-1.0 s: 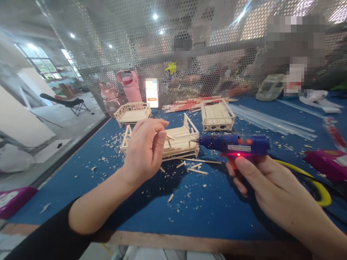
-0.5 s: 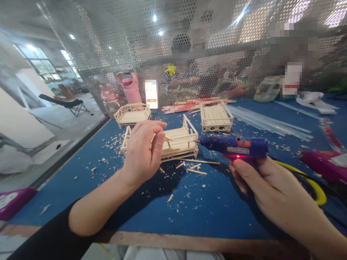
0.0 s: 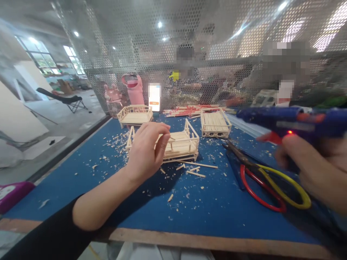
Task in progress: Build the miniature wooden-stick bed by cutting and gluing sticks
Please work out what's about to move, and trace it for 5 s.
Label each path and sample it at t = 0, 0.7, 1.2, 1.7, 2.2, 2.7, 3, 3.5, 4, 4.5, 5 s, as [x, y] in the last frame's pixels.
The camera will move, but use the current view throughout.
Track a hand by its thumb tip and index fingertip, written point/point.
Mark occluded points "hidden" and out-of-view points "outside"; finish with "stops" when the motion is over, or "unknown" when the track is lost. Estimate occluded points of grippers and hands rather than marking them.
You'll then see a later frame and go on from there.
blue hot glue gun: [287, 124] [243, 147] [231, 146] [230, 144] [230, 144] [234, 145] [238, 104] [212, 121] [222, 120] stops
thin wooden stick: [172, 138] [185, 141] [186, 141] [186, 141] [179, 138] [128, 110] [126, 114] [151, 125] [189, 142] stops
left hand: [168, 136]/[171, 137] [175, 145]/[176, 142] [175, 146]/[178, 143] [176, 146]/[178, 143] [171, 140]/[172, 138] [120, 109]/[123, 109] [119, 117]/[122, 119] [120, 117]/[122, 117] [189, 150]/[191, 146] [177, 132]/[180, 109] [187, 147]/[195, 117]
right hand: [276, 138]/[271, 149] [246, 160]/[242, 154] [235, 158]/[229, 150] [235, 155]/[230, 151] [235, 155]/[232, 152] [239, 158]/[236, 155] [235, 114]/[238, 108] [214, 118]/[211, 118] [192, 152]/[188, 151] [197, 143]/[193, 146] [194, 142]/[197, 149]

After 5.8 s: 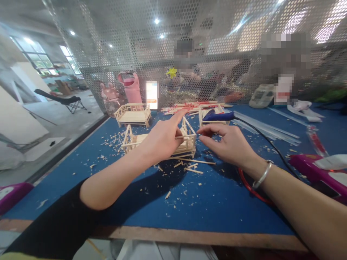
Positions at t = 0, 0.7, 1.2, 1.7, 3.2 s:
right hand: [201, 136]/[197, 137] [200, 138]/[193, 141] [208, 137]/[200, 139] [198, 152]/[193, 153] [211, 141]/[209, 141]

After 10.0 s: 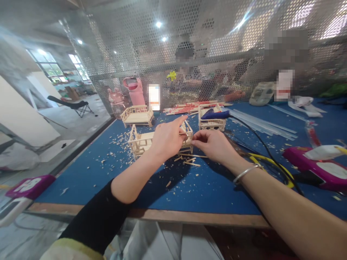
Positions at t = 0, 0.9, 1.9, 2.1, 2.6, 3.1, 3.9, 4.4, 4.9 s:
miniature wooden bed with lattice rail: [145, 143] [145, 143] [145, 143] [145, 143] [145, 143] [145, 143] [145, 143] [164, 144] [167, 137]
left hand: [183, 135]/[187, 116] [173, 122]/[178, 105] [142, 126]/[144, 123] [123, 125]/[129, 121] [127, 126]/[131, 122] [123, 126]/[121, 118] [119, 124]/[122, 122] [133, 140]/[136, 142] [142, 140]/[145, 137]
right hand: [192, 142]/[192, 145] [195, 143]/[193, 143] [220, 119]/[223, 116] [218, 120]/[221, 117] [215, 126]/[218, 119] [212, 123]/[211, 120] [218, 127]/[218, 124] [193, 149]/[194, 149] [195, 142]/[194, 143]

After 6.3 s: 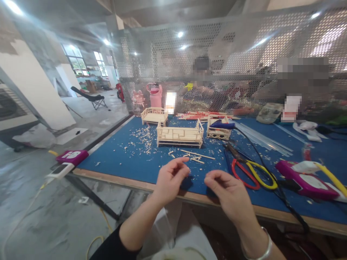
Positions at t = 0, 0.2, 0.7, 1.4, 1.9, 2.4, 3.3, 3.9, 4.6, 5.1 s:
short wooden stick piece: hidden hidden [184, 151] [184, 144] [192, 140] [198, 147] [191, 139] [190, 138] [190, 138] [191, 143]
left hand: [188, 168]/[186, 157] [162, 155]/[165, 157] [165, 159]/[161, 158] [188, 146]/[188, 149] [191, 140]/[193, 144] [180, 147]/[179, 153] [180, 114]/[183, 107] [190, 133]/[196, 121] [190, 132]/[194, 121] [182, 116]/[182, 108]
right hand: [206, 177]/[208, 181] [214, 159]/[213, 168] [188, 156]/[186, 158] [186, 146]/[186, 148] [192, 145]/[191, 145] [199, 154]/[200, 155] [191, 143]/[192, 147] [189, 138]/[187, 141] [192, 143]/[194, 147] [193, 146]/[194, 150]

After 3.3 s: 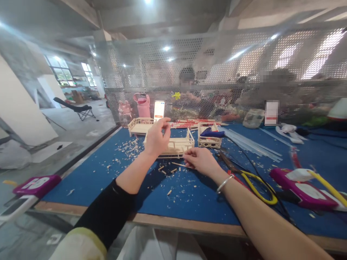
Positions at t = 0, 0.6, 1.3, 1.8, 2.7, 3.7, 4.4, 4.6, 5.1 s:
short wooden stick piece: [183, 152] [182, 151] [182, 151] [184, 157] [204, 144] [177, 166] [179, 172] [181, 175] [180, 179]
left hand: [170, 126]/[172, 118] [181, 145]/[187, 132] [182, 145]/[185, 132] [171, 128]/[171, 120] [158, 158]/[160, 164] [179, 171]/[180, 175] [180, 179]/[181, 184] [182, 181]/[182, 187] [180, 184]/[183, 185]
right hand: [184, 156]/[185, 160] [181, 151]/[180, 154] [184, 156]/[187, 161] [186, 160]/[187, 165] [204, 139]/[212, 150] [189, 144]/[192, 158] [182, 159]/[178, 166] [213, 168]/[207, 163] [238, 185]/[241, 170]

